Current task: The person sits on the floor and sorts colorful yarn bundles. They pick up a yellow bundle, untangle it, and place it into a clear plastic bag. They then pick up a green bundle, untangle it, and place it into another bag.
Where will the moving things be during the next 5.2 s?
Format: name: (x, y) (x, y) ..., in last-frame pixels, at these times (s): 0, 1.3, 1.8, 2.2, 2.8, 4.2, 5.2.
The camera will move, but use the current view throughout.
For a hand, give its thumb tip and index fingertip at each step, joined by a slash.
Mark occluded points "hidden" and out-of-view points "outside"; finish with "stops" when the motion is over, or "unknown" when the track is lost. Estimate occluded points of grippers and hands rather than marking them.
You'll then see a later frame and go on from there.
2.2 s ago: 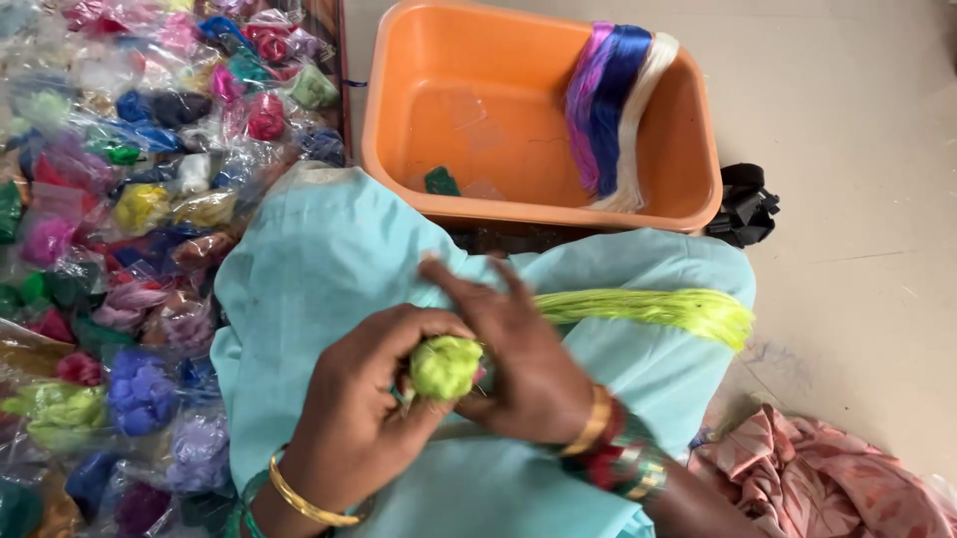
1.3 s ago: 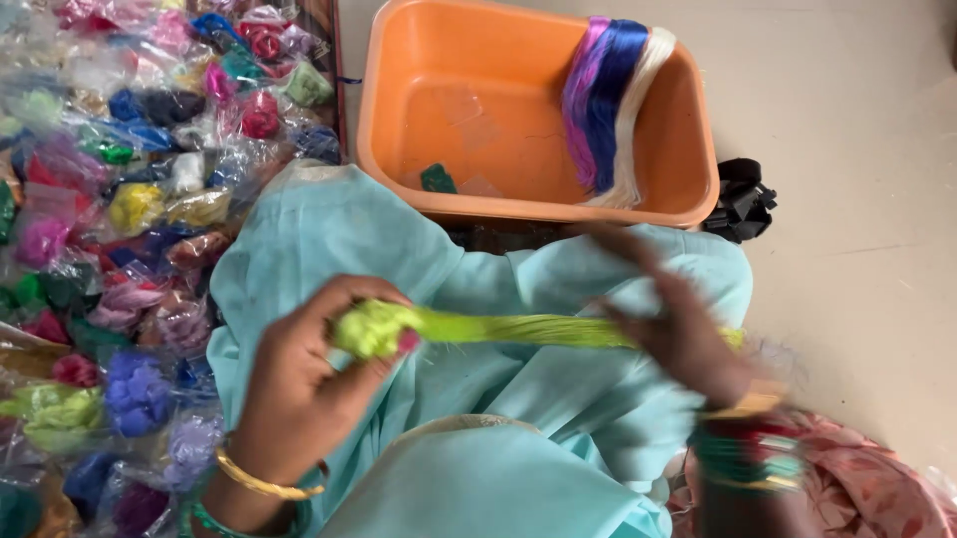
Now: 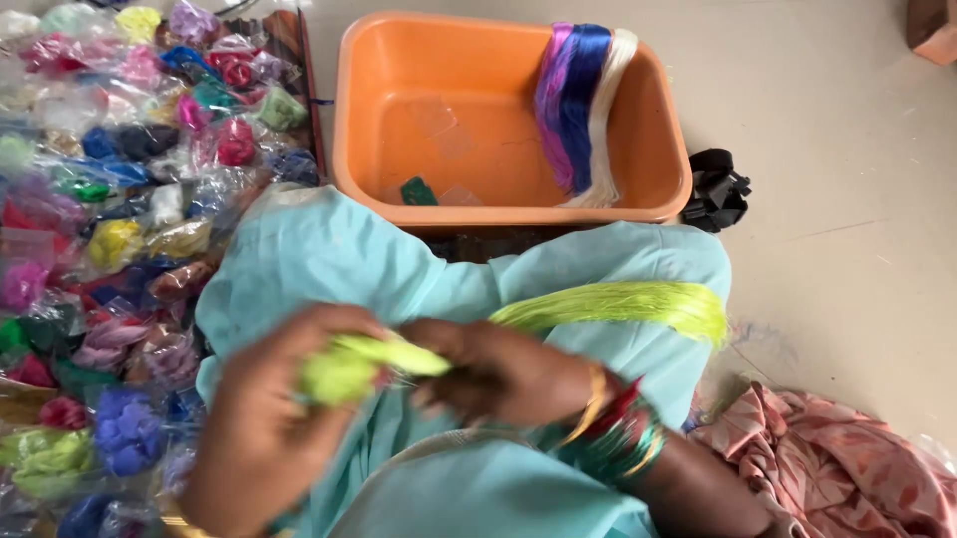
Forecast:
lime green yarn skein: (546, 311) (539, 339) (425, 373) (407, 379) (391, 379) (406, 383) (408, 380)
left hand: (355, 378)/(364, 331) (578, 272)/(580, 304) (585, 353)/(604, 357) (521, 307)/(533, 321) (535, 340)/(548, 355) (519, 354)/(503, 319) (493, 363)/(501, 356)
right hand: (438, 402)/(399, 330) (655, 358)/(628, 336) (595, 309)/(581, 303) (597, 321)/(591, 291) (555, 349)/(541, 346) (521, 372)/(523, 338) (528, 359)/(528, 344)

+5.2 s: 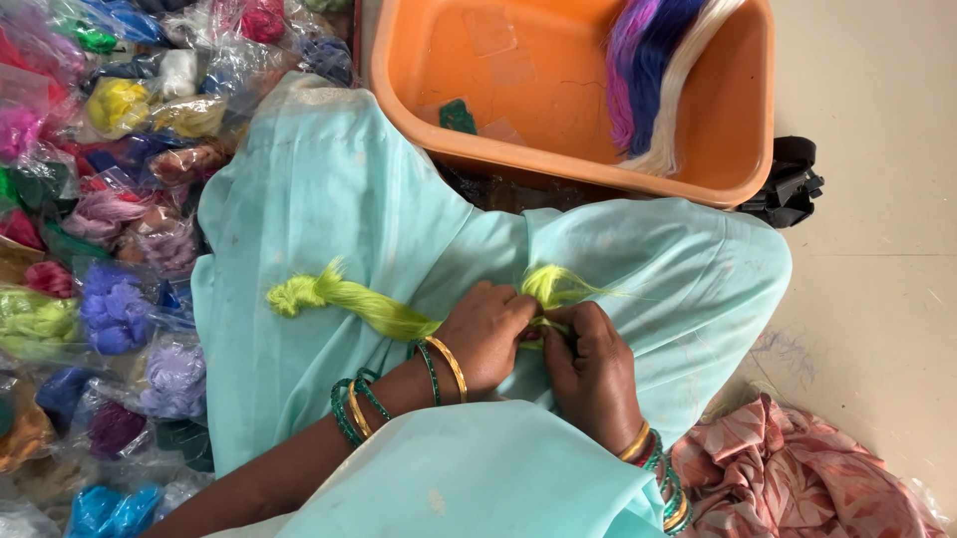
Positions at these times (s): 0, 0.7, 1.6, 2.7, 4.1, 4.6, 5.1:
lime green yarn skein: (419, 326) (404, 320) (593, 345) (493, 285) (592, 350) (550, 372) (542, 351)
left hand: (512, 327)/(523, 321) (534, 305)/(550, 316) (507, 331)/(526, 311) (427, 320)/(457, 337) (559, 382)/(560, 377) (549, 316)/(559, 325) (546, 328)/(556, 327)
right hand: (554, 332)/(558, 316) (575, 340)/(565, 311) (847, 409)/(837, 387) (650, 332)/(628, 308) (624, 277)/(606, 280) (580, 361)/(561, 347) (558, 371)/(561, 343)

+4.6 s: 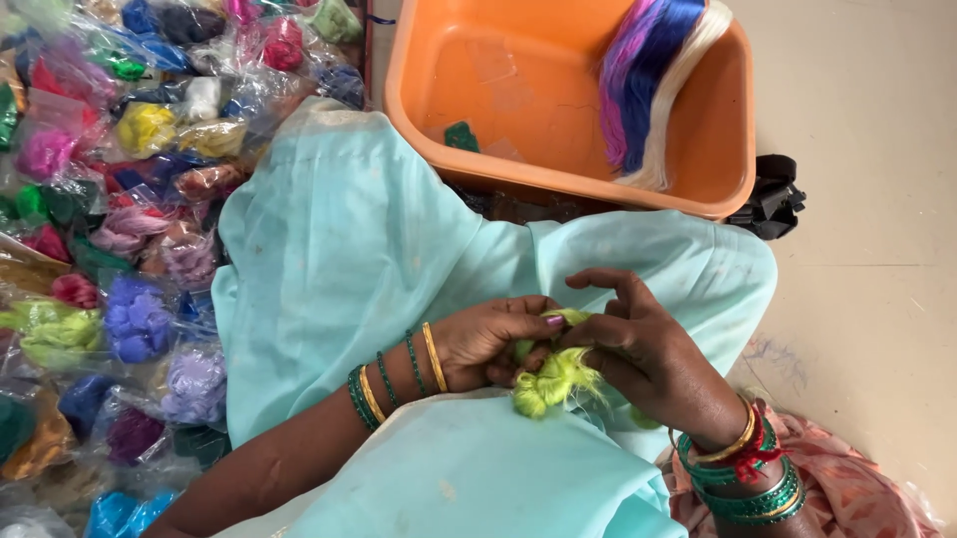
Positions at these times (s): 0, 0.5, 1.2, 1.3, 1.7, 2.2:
lime green yarn skein: (561, 371) (553, 351) (569, 328) (571, 323) (621, 315) (585, 346)
left hand: (559, 318)/(568, 327) (556, 329)/(565, 329) (553, 322)/(542, 312) (558, 325)/(543, 313) (585, 346)/(568, 316) (561, 361)/(555, 323)
right hand: (589, 359)/(571, 346) (569, 369)/(571, 342) (580, 342)/(597, 332) (581, 336)/(601, 333) (607, 304)/(650, 307) (604, 349)/(612, 299)

